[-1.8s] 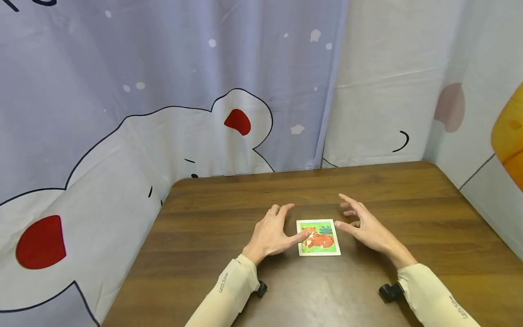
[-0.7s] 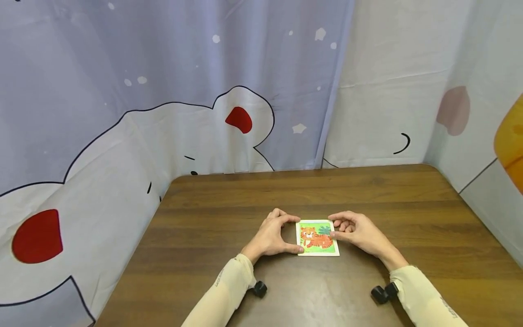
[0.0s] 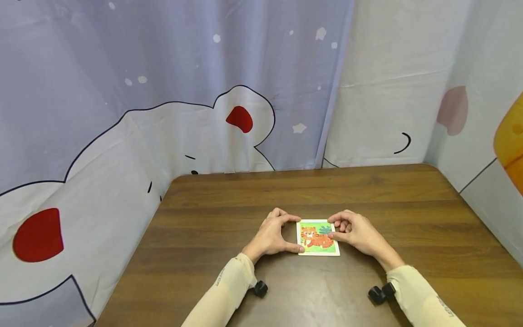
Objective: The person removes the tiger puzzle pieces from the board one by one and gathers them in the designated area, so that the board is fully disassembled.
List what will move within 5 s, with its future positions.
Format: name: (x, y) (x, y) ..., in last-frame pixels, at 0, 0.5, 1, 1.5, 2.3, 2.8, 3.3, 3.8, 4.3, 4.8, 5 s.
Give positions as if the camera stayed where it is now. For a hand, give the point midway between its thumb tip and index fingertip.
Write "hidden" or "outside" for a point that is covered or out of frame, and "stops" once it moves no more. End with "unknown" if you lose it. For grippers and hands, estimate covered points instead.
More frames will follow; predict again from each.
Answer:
green corner puzzle piece with teal leaves: (325, 228) (326, 227) (326, 228) (326, 228) (342, 216) (363, 207) (381, 209) (389, 213) (389, 218) stops
right hand: (325, 228) (326, 228) (325, 227) (327, 226) (341, 216) (363, 207) (381, 209) (390, 213) (390, 217) stops

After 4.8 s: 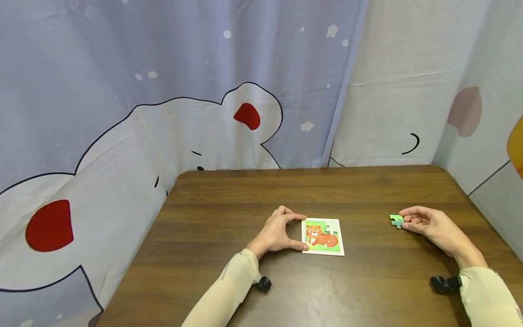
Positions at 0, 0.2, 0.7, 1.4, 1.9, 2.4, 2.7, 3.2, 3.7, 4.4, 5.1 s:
right hand: (397, 218) (396, 218) (396, 218) (395, 217) (398, 212) (395, 205) (389, 201) (377, 203) (363, 205) (347, 214) (338, 221)

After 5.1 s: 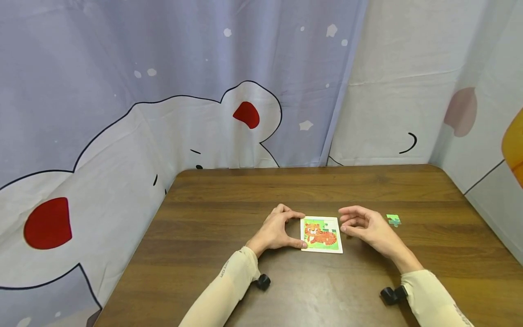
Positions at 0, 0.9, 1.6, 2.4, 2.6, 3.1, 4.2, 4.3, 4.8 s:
right hand: (337, 219) (333, 226) (332, 231) (330, 235) stops

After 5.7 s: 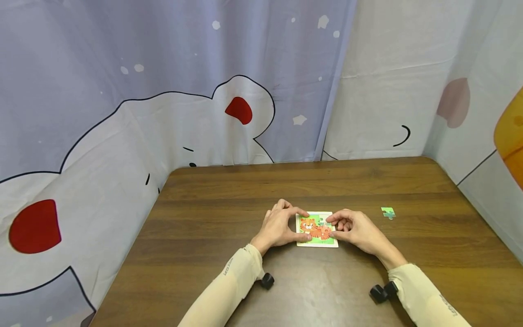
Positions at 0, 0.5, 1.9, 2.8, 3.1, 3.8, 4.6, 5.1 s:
orange and teal edge puzzle piece: (325, 228) (326, 228) (351, 205) (394, 196) (397, 202) (397, 217) (392, 228) (393, 229)
right hand: (324, 228) (324, 228) (350, 206) (392, 198) (397, 203) (396, 215) (391, 225) (391, 226)

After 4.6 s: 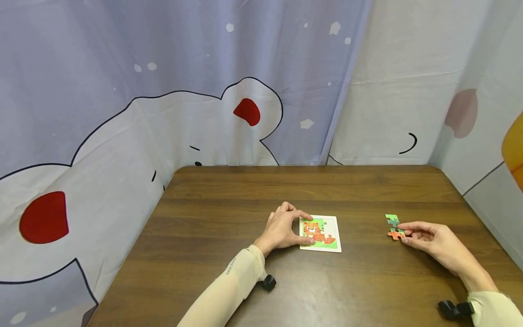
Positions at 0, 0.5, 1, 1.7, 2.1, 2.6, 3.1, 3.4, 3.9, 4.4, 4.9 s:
right hand: (396, 232) (396, 233) (395, 233) (388, 217) (370, 213) (347, 221) (335, 227) (332, 231) (330, 235) (328, 238) (327, 239)

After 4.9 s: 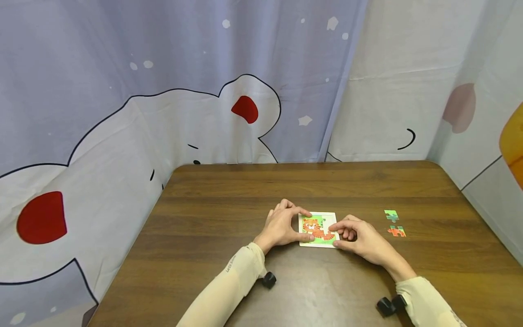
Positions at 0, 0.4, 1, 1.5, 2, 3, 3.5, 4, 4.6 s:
orange and green corner puzzle piece: (329, 238) (329, 238) (330, 237) (331, 236) (331, 234) (348, 224) (391, 212) (407, 228) (406, 248)
right hand: (326, 236) (326, 237) (326, 236) (326, 236) (327, 234) (345, 222) (387, 212) (403, 227) (403, 244)

